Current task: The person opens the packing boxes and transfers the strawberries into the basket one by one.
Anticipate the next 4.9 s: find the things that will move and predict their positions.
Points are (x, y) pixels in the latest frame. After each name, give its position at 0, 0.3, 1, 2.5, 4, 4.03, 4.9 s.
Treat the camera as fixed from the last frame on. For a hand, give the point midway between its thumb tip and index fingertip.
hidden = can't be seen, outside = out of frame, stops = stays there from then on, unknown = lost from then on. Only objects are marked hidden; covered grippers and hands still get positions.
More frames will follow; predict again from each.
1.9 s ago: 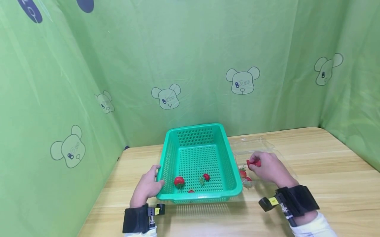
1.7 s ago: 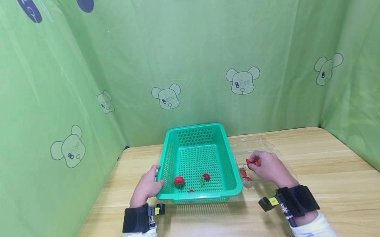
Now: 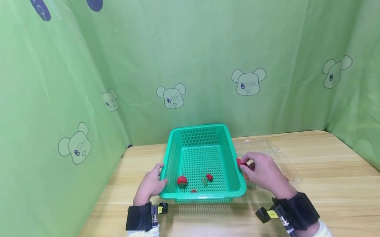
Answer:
red strawberry: (242, 163) (237, 164) (206, 156) stops
red strawberry: hidden hidden hidden (251, 176) (256, 165) (256, 165) (254, 161)

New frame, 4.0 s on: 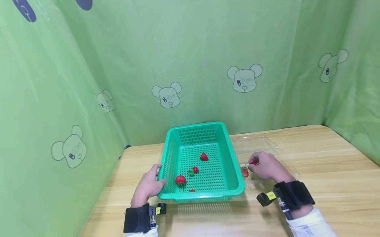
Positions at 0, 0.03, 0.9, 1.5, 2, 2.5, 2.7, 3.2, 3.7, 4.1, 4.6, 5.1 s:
red strawberry: (254, 163) (254, 162) (253, 159) (251, 157) (250, 156) (249, 156) (248, 156) (245, 156) (240, 159) (236, 160) (233, 161) (207, 182)
right hand: (257, 166) (257, 166) (255, 160) (255, 157) (255, 156) (253, 155) (253, 156) (250, 156) (244, 159) (241, 160) (237, 163) (238, 161)

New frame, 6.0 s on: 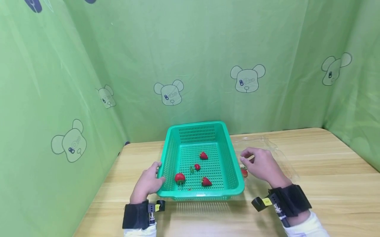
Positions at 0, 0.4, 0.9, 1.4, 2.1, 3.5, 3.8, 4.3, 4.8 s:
red strawberry: (244, 172) (244, 172) (244, 172) (247, 171) (250, 169) (251, 162) (252, 160) (251, 158) (255, 174)
right hand: (249, 157) (251, 161) (251, 167) (253, 174) (255, 174) (255, 166) (255, 163) stops

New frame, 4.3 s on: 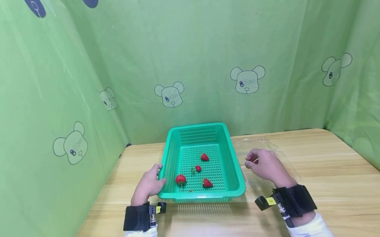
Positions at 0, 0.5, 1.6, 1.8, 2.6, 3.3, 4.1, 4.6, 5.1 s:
red strawberry: (252, 159) (257, 175) (256, 166) (255, 162) (241, 159) (195, 161) stops
right hand: (254, 162) (256, 162) (265, 169) (259, 164) (245, 160) (233, 160) (267, 154) (267, 170) (266, 172)

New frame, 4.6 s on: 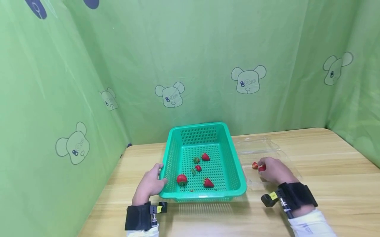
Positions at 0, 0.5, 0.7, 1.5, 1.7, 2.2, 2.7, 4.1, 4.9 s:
large red strawberry: (262, 167) (261, 169) (261, 167) (260, 163) (259, 162) (259, 160) (255, 158) (236, 161) (214, 187)
right hand: (267, 170) (267, 171) (266, 170) (263, 162) (263, 161) (263, 159) (259, 158) (241, 161) (240, 159)

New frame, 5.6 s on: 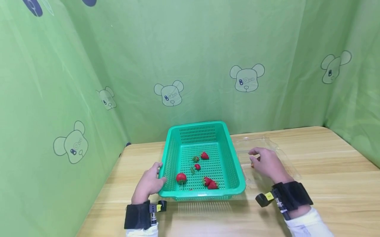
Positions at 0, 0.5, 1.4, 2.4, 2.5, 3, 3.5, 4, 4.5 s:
small red strawberry: (253, 165) (253, 165) (255, 166) (254, 161) (254, 160) (253, 159) (254, 158) (253, 156) (251, 155)
right hand: (258, 154) (259, 160) (260, 170) (257, 162) (257, 161) (257, 160) (257, 157) (256, 156) (254, 155)

